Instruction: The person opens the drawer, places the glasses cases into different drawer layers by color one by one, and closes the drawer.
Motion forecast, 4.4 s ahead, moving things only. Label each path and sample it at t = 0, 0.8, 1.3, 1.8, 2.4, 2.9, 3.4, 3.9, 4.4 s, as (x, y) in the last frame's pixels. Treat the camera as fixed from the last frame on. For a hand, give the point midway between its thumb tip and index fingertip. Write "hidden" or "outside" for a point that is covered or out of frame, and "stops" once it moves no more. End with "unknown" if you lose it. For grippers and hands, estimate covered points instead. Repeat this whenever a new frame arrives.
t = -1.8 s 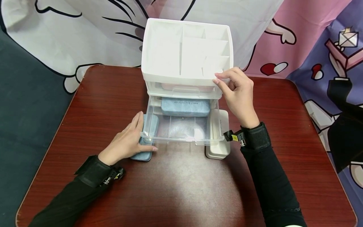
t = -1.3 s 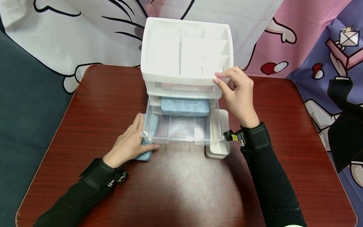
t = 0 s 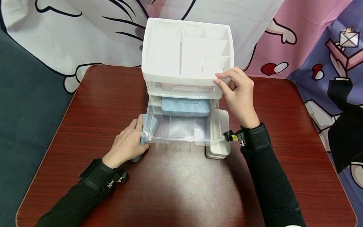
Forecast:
light blue glasses case: (145, 136) (136, 124) (133, 116) (135, 110) (142, 108) (158, 113) (168, 113) (178, 116) (183, 120)
left hand: (139, 129) (131, 117) (128, 111) (129, 111) (138, 110) (153, 114) (163, 116) (172, 118) (177, 121)

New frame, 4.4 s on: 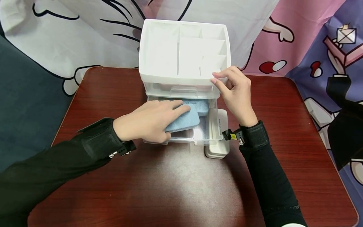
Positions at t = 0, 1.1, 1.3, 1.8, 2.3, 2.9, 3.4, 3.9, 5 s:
light blue glasses case: (180, 120) (189, 123) stops
left hand: (175, 121) (185, 125) (187, 125) (187, 126) (185, 125) (186, 125) (187, 124) (189, 134) (184, 130)

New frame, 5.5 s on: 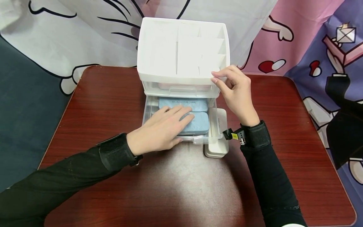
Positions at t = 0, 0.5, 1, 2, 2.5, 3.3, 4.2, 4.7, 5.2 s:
clear plastic drawer: (181, 122) (179, 116) (180, 113) (181, 111) (181, 110) (181, 108) (182, 105) (182, 104) (182, 102)
left hand: (183, 129) (178, 117) (180, 114) (180, 111) (179, 108) (180, 102) (179, 101) (180, 100) (183, 97)

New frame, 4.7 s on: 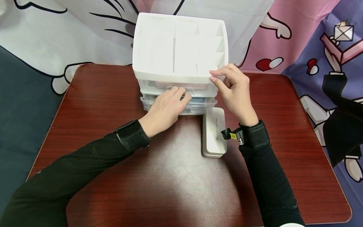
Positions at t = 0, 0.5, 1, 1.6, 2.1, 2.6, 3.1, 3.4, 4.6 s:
left hand: (177, 100) (181, 97) (180, 97) (180, 96) (178, 97) (182, 110) (183, 120) (181, 117) (182, 122)

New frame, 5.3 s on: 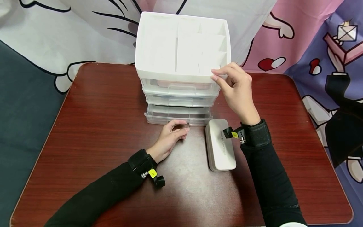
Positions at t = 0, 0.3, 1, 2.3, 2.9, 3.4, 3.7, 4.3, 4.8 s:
white glasses case: (222, 144) (222, 144) (222, 144) (222, 144) (224, 151) (222, 155) (217, 155) (198, 157) (183, 161)
white glasses case: (210, 154) (210, 154) (210, 154) (210, 154) (212, 158) (215, 164) (214, 166) (194, 170) hidden
left hand: (183, 126) (183, 128) (184, 131) (212, 134) (213, 134) (206, 140) (201, 146) (182, 154) (167, 160)

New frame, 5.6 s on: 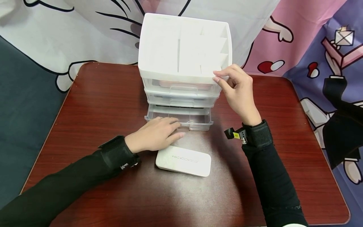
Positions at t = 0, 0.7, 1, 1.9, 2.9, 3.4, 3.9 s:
clear plastic drawer: (179, 117) (179, 121) (179, 121) (178, 125) stops
white glasses case: (183, 161) (183, 161) (183, 161) (183, 161) (184, 161) (184, 160) (187, 154)
left hand: (178, 131) (180, 148) (178, 157) (172, 162) (174, 162) (174, 160) (176, 154)

